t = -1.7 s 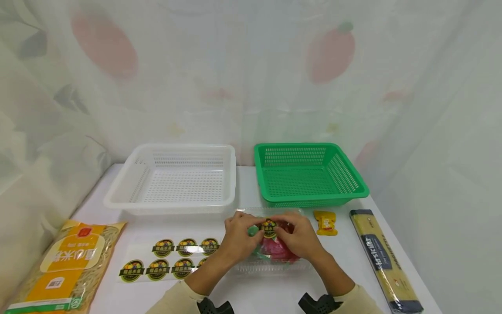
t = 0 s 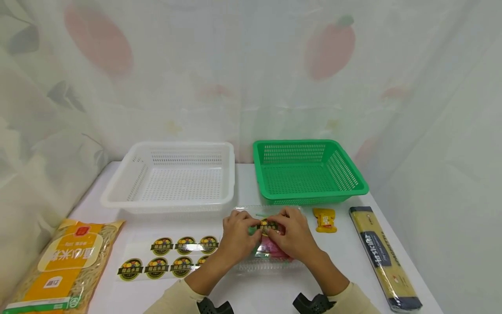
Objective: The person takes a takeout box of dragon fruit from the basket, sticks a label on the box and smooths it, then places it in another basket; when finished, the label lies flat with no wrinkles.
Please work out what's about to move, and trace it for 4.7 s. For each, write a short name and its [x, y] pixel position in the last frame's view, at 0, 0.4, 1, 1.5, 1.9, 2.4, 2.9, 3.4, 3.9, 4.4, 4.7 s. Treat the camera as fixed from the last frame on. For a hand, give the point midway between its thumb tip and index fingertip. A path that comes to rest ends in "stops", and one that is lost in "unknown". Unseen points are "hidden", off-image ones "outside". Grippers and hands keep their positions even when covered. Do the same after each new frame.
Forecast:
left hand: [256, 228] [256, 229] [256, 230] [257, 233] [254, 235] [235, 225] [218, 215] [201, 210] [181, 203] [171, 203] [161, 201]
right hand: [261, 228] [265, 223] [270, 217] [268, 218] [276, 216] [287, 218] [291, 224] [293, 232] stops

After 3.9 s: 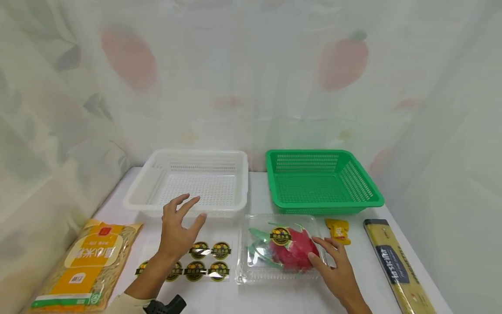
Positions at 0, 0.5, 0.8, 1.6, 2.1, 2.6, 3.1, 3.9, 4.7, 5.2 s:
round black and gold label sticker: [280, 236] [280, 236] [280, 236] [280, 236] [280, 236] [280, 236] [282, 235] [284, 235] [290, 231] [291, 217]
clear takeout box of dragon fruit: [281, 249] [281, 249] [281, 249] [281, 249] [281, 249] [281, 249] [281, 247] [283, 247] [288, 245] [289, 232]
left hand: [196, 207] [186, 207] [177, 205] [155, 203] [146, 202] [141, 198] stops
right hand: [305, 245] [306, 243] [307, 242] [310, 246] [310, 246] [310, 246] [310, 246] [315, 247] [327, 246] [331, 231]

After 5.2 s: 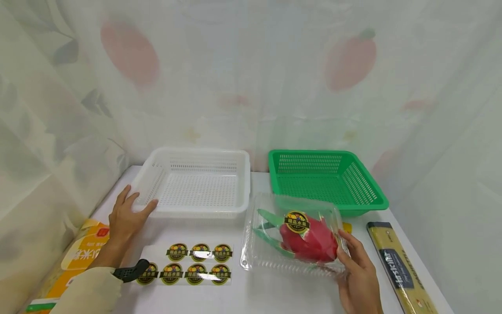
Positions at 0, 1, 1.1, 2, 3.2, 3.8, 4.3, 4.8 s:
round black and gold label sticker: [296, 222] [270, 170] [266, 165] [221, 150] [195, 161] [190, 167] [190, 167] [186, 169]
clear takeout box of dragon fruit: [293, 236] [270, 184] [265, 180] [219, 164] [195, 174] [192, 178] [191, 177] [187, 180]
right hand: [336, 235] [308, 182] [302, 178] [250, 158] [216, 167] [211, 168] [210, 169] [208, 172]

